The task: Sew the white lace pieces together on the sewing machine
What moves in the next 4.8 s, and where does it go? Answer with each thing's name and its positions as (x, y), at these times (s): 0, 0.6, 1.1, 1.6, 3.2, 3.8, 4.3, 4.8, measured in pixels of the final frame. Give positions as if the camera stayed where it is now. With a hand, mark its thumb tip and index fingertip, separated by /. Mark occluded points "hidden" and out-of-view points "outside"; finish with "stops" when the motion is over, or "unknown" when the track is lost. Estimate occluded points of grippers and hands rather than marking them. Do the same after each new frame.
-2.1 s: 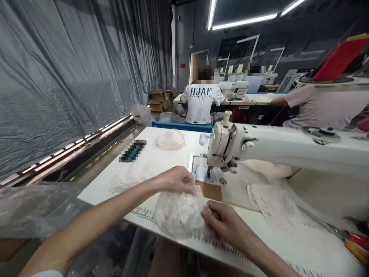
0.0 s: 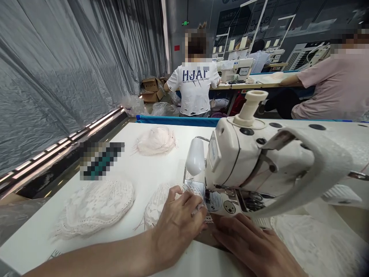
white lace piece: (173, 206) (173, 206) (173, 204) (178, 191) (182, 182) (245, 225) outside outside
white lace piece: (314, 245) (314, 245) (314, 245) (314, 245) (314, 245) (311, 241) outside outside
left hand: (205, 217)/(205, 213) (203, 214)/(205, 213) (207, 216)/(204, 205) (208, 207)/(200, 201) (198, 198)/(205, 201) unknown

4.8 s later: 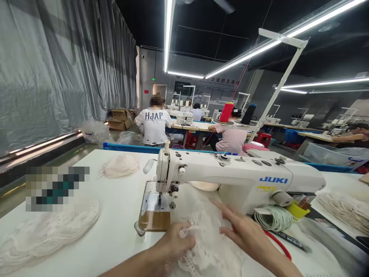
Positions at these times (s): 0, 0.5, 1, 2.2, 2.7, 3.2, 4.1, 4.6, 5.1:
white lace piece: (208, 245) (208, 250) (197, 257) outside outside (153, 238) (154, 205) (156, 212) (161, 219)
left hand: (202, 236)/(191, 227) (201, 244)/(196, 237) (192, 233)/(191, 245) outside (147, 262)/(152, 256) (152, 224)/(153, 229) (158, 204)/(156, 206) (157, 219)/(158, 214) (157, 216)/(157, 222)
right hand: (222, 223)/(213, 208) (198, 175)/(199, 171) (213, 232)/(206, 220) (158, 275)/outside (161, 256)/(173, 271) (166, 217)/(164, 218) (165, 219)/(161, 207) (162, 220)/(162, 224) (166, 219)/(162, 226)

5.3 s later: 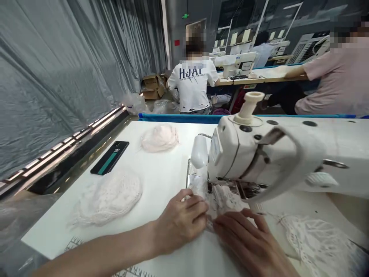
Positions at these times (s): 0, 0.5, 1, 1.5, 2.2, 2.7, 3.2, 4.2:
white lace piece: (213, 209) (215, 206) (215, 205) (214, 202) (205, 186) (205, 186) (205, 184) (174, 232)
left hand: (204, 210)/(205, 218) (202, 207)/(209, 214) (204, 212)/(207, 220) (208, 218)/(210, 220) (212, 205)/(212, 198) (202, 203)/(203, 208) (203, 188)/(206, 191) (211, 221)/(232, 211)
right hand: (236, 237)/(215, 230) (234, 235)/(216, 229) (232, 235)/(216, 231) (222, 243)/(215, 227) (220, 230)/(215, 198) (221, 231)/(216, 204) (224, 216)/(221, 198) (237, 264)/(212, 243)

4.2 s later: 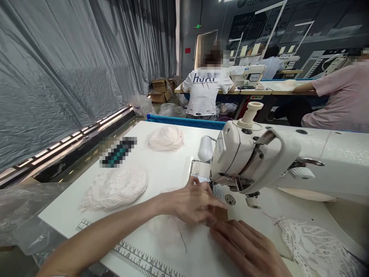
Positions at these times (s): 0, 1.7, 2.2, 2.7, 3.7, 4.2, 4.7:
white lace piece: (176, 222) (179, 223) (182, 215) (182, 218) (183, 215) (183, 213) (188, 212)
left hand: (210, 215)/(230, 208) (202, 199)/(207, 190) (197, 189)/(199, 180) (194, 186)/(199, 181) (195, 186)/(199, 176) (196, 186)/(199, 173) (190, 184)/(195, 193)
right hand: (231, 251)/(210, 233) (225, 231)/(207, 216) unknown

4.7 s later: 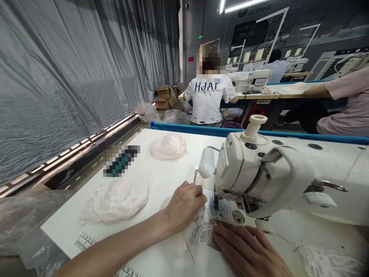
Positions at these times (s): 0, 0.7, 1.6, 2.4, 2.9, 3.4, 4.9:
white lace piece: (190, 231) (193, 200) (190, 193) (190, 203) (182, 233) hidden hidden
left hand: (193, 198)/(198, 208) (212, 199)/(199, 205) (208, 214)/(210, 224) (210, 241)/(210, 243) (153, 225)/(160, 237) unknown
right hand: (227, 265)/(212, 237) (218, 256)/(216, 221) (223, 251)/(215, 229) unknown

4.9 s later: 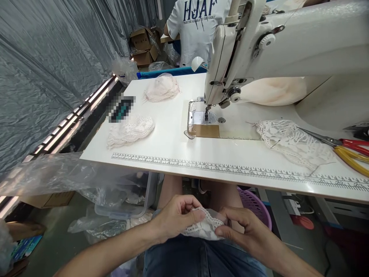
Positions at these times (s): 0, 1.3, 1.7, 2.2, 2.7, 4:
white lace piece: (205, 225) (215, 227) (213, 221) (214, 220) (211, 216) (206, 217)
left hand: (211, 211)/(202, 216) (217, 226)/(212, 223) (216, 226)/(215, 214) (212, 222)/(212, 220) (211, 218)/(210, 216) (209, 232)/(207, 236)
right hand: (213, 229)/(222, 236) (218, 238)/(221, 243) (214, 225)/(216, 232) (216, 221)/(217, 224) (217, 217)/(215, 224) (227, 221)/(218, 224)

